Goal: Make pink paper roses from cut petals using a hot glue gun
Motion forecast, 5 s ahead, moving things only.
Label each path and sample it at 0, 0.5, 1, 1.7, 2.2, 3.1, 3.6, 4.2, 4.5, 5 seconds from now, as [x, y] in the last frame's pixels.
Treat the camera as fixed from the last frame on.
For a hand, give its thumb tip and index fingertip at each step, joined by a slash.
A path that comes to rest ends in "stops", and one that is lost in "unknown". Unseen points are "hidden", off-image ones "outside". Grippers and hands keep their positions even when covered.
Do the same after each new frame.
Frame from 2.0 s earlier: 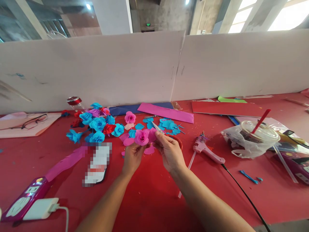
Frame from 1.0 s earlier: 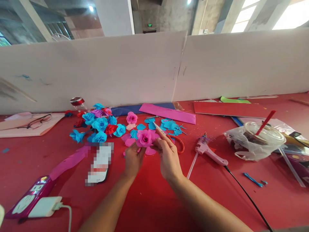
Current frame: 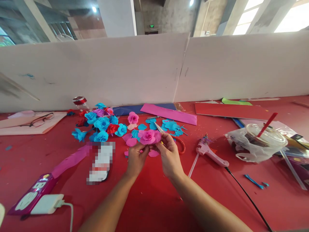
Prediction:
left hand: [149, 145]/[152, 148] [148, 145]/[151, 148] [147, 141]/[150, 140] [149, 144]/[152, 145] [150, 145]/[150, 147] [147, 145]/[148, 147] [142, 142]/[146, 145] [143, 140]/[148, 146] [144, 140]/[147, 150] [148, 143]/[149, 139]
right hand: [157, 140]/[157, 136] [156, 145]/[156, 135] [156, 140]/[153, 142] [152, 149]/[147, 148] [149, 145]/[153, 140] [151, 146]/[158, 139] [149, 146]/[158, 134] [145, 147]/[149, 139] [146, 145]/[148, 148] [149, 143]/[151, 144]

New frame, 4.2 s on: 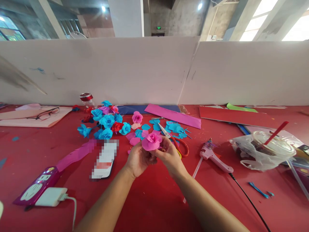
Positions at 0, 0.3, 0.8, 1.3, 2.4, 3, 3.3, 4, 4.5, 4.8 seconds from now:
left hand: [148, 140]/[153, 146] [149, 140]/[152, 150] [153, 143]/[154, 139] [152, 142]/[153, 138] [145, 143]/[150, 131] [151, 144]/[153, 139] [153, 144]/[154, 138] [153, 145]/[153, 135] [142, 137]/[145, 136] [137, 135]/[139, 130]
right hand: [151, 147]/[155, 139] [152, 145]/[153, 148] [155, 144]/[156, 145] [152, 146]/[153, 145] [154, 145]/[154, 143] [153, 144]/[153, 144] [153, 144]/[155, 145] [153, 147]/[153, 146] [153, 145]/[152, 143] [153, 145]/[153, 147]

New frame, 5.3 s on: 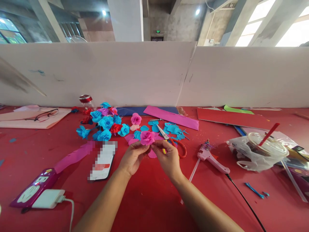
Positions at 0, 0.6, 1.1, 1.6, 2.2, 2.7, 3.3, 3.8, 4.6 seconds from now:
right hand: [152, 145]/[151, 145] [154, 143]/[153, 142] [157, 142]/[157, 144] [156, 145]/[155, 143] [160, 144]/[156, 143] [156, 145]/[155, 142] [157, 144]/[162, 140] [158, 143]/[163, 138] [157, 150]/[158, 139]

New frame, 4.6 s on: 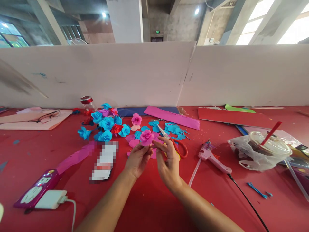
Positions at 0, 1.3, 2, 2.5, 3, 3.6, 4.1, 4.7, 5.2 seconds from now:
pink paper rose: [147, 138] [145, 136] [150, 138] [151, 138] [153, 138] [149, 138] [150, 139] [149, 143] [154, 149]
right hand: [158, 151]/[158, 139] [131, 175]/[125, 176] [153, 147]/[153, 142] [156, 146]/[154, 142] [158, 144]/[155, 144] [156, 145]/[154, 143] [156, 145]/[155, 143] [157, 149]/[155, 143] [167, 143]/[162, 149]

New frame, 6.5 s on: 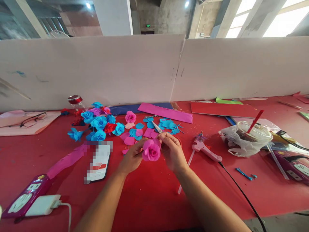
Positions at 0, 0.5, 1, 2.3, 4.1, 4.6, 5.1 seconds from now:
pink paper rose: [152, 150] [147, 136] [149, 138] [142, 134] stops
pink hot glue gun: [198, 144] [198, 144] [198, 144] [198, 144] hidden [166, 147] [179, 142]
left hand: [153, 155]/[152, 149] [143, 141]/[145, 138] [146, 143]/[146, 141] [140, 138]/[141, 137] [145, 140]/[143, 141] [147, 142]/[146, 142] [144, 140]/[144, 140]
right hand: [161, 136]/[160, 143] [157, 144]/[157, 143] [152, 148]/[150, 147] [146, 147]/[143, 148] unknown

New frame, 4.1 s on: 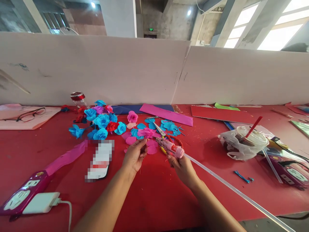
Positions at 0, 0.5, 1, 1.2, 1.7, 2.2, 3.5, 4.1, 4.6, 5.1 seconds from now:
pink paper rose: [146, 133] [148, 133] [147, 133] [145, 132] [147, 130] [153, 133] [154, 133] [154, 134] [151, 134] [147, 142]
pink hot glue gun: hidden [171, 146] [182, 143] [185, 142] [202, 143] stops
left hand: [149, 140]/[146, 141] [151, 141]/[149, 142] [147, 139]/[147, 140] [144, 138]/[145, 138] [146, 138]/[147, 139] [153, 140]/[151, 143] [156, 142]/[153, 143] [155, 142]/[152, 143] [154, 142]/[152, 141] [151, 143]/[148, 144]

